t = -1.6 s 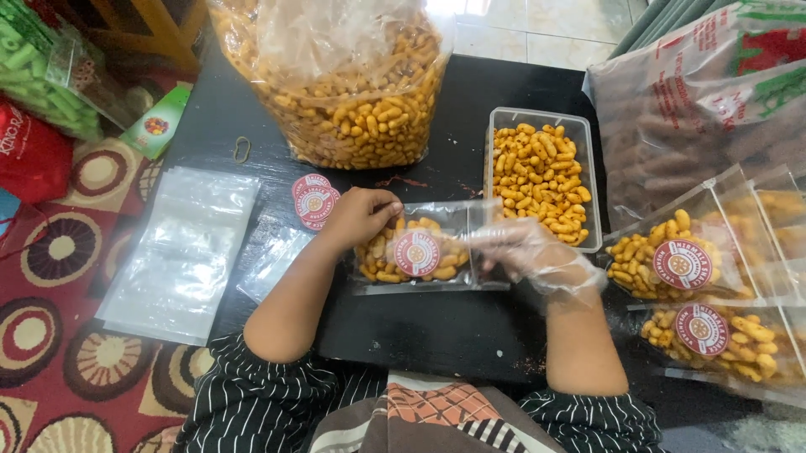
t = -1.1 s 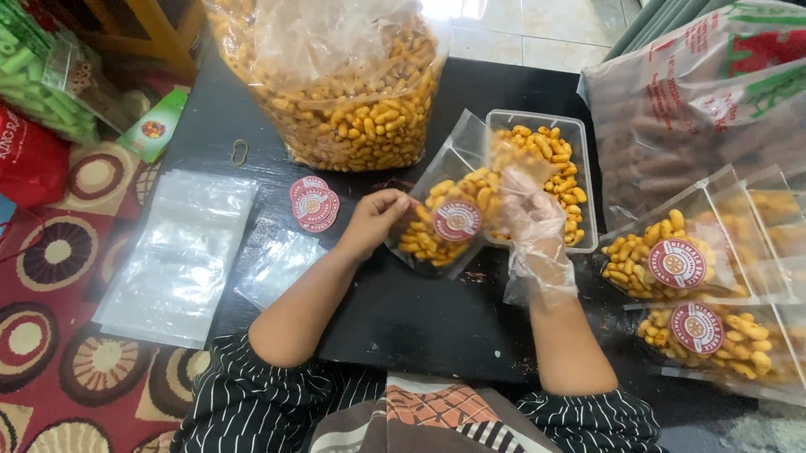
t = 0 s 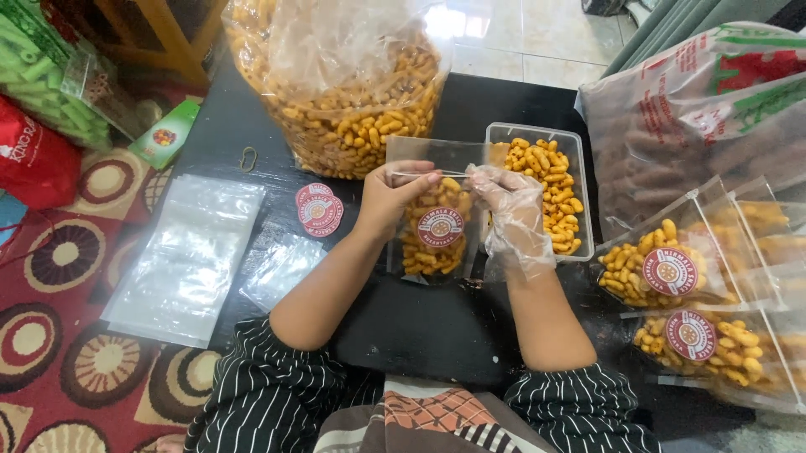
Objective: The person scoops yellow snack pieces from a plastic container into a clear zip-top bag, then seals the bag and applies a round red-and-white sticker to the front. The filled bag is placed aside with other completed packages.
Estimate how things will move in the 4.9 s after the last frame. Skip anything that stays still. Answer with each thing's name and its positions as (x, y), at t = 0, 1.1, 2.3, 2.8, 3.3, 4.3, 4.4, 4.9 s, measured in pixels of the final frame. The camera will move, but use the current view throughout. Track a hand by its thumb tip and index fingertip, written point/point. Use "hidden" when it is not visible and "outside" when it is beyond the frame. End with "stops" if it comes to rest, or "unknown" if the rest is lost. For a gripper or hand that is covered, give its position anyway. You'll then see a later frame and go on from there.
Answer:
filled clear snack bag with round sticker: (438, 214) (441, 222) (441, 230) (439, 236) (435, 239) (438, 236) stops
left hand: (442, 178)/(433, 162) (431, 188)/(428, 177) (438, 197)/(435, 188) (445, 207)/(442, 195) (449, 210)/(444, 200) (440, 200)/(436, 193) (436, 195)/(432, 191) (431, 194)/(427, 188)
right hand: (468, 171)/(471, 166) (471, 187)/(477, 192) (453, 199)/(464, 194) (449, 209)/(461, 200) (441, 218)/(453, 206) (447, 211)/(457, 203) stops

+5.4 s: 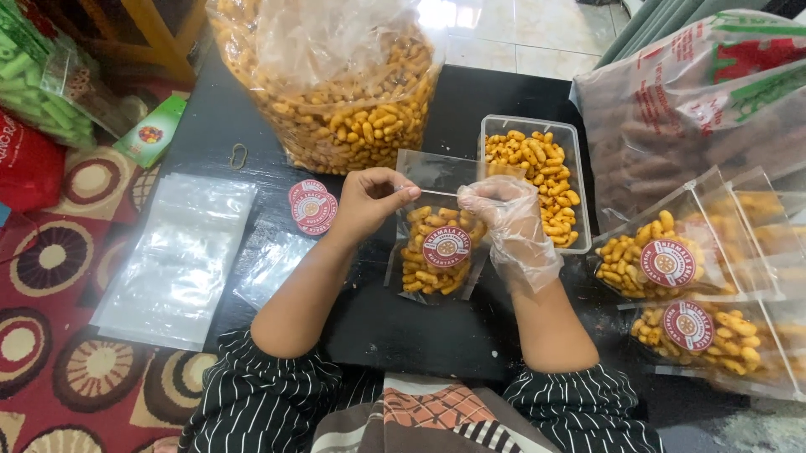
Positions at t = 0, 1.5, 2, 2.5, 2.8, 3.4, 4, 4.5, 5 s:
filled clear snack bag with round sticker: (442, 228) (446, 220) (553, 170) (662, 71) (625, 103) (611, 126) (603, 126) stops
plastic container of yellow snacks: (534, 184) (534, 184) (534, 184) (525, 196) (513, 202) stops
left hand: (423, 190)/(416, 186) (408, 183)/(411, 186) (455, 231)/(468, 193) (469, 254)/(475, 247) (462, 254)/(460, 258) (459, 261)/(459, 257) (462, 263)/(460, 256) (310, 221)/(309, 206) (244, 249)/(196, 225)
right hand: (450, 202)/(464, 195) (494, 207)/(503, 200) (635, 147)/(635, 146) (700, 115)/(701, 114) (654, 123)/(652, 124) (650, 129)/(687, 101) (589, 135)/(603, 120) (488, 182)/(486, 178) (487, 183)/(487, 179)

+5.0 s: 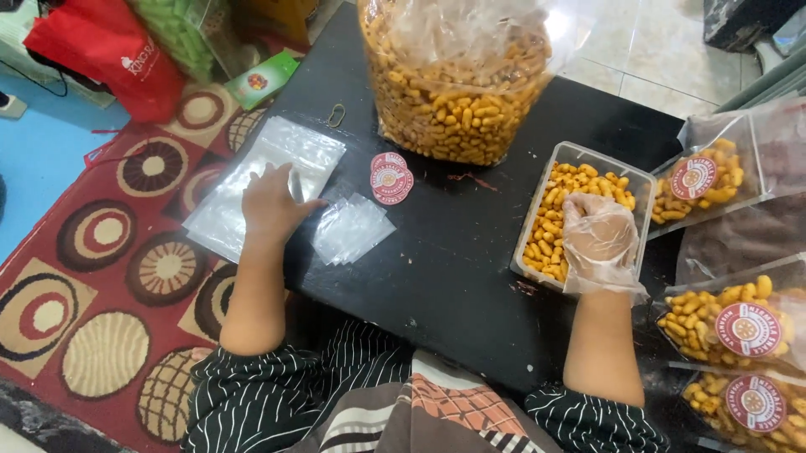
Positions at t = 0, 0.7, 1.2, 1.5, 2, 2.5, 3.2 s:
empty clear zip-top bag: (264, 189) (266, 187) (468, 146) (524, 181) (475, 188) (472, 190) (468, 193)
left hand: (323, 200)/(289, 167) (288, 190)/(285, 170) (465, 196)/(488, 184) (527, 231)/(546, 218) (506, 212)/(507, 189) (509, 215)/(503, 191) (506, 211)/(504, 207)
right hand: (570, 201)/(571, 196) (571, 200)/(573, 194) (587, 191)/(577, 190) (571, 186)/(569, 179) (525, 213)/(524, 181) (505, 221)/(515, 195) (510, 215)/(512, 201)

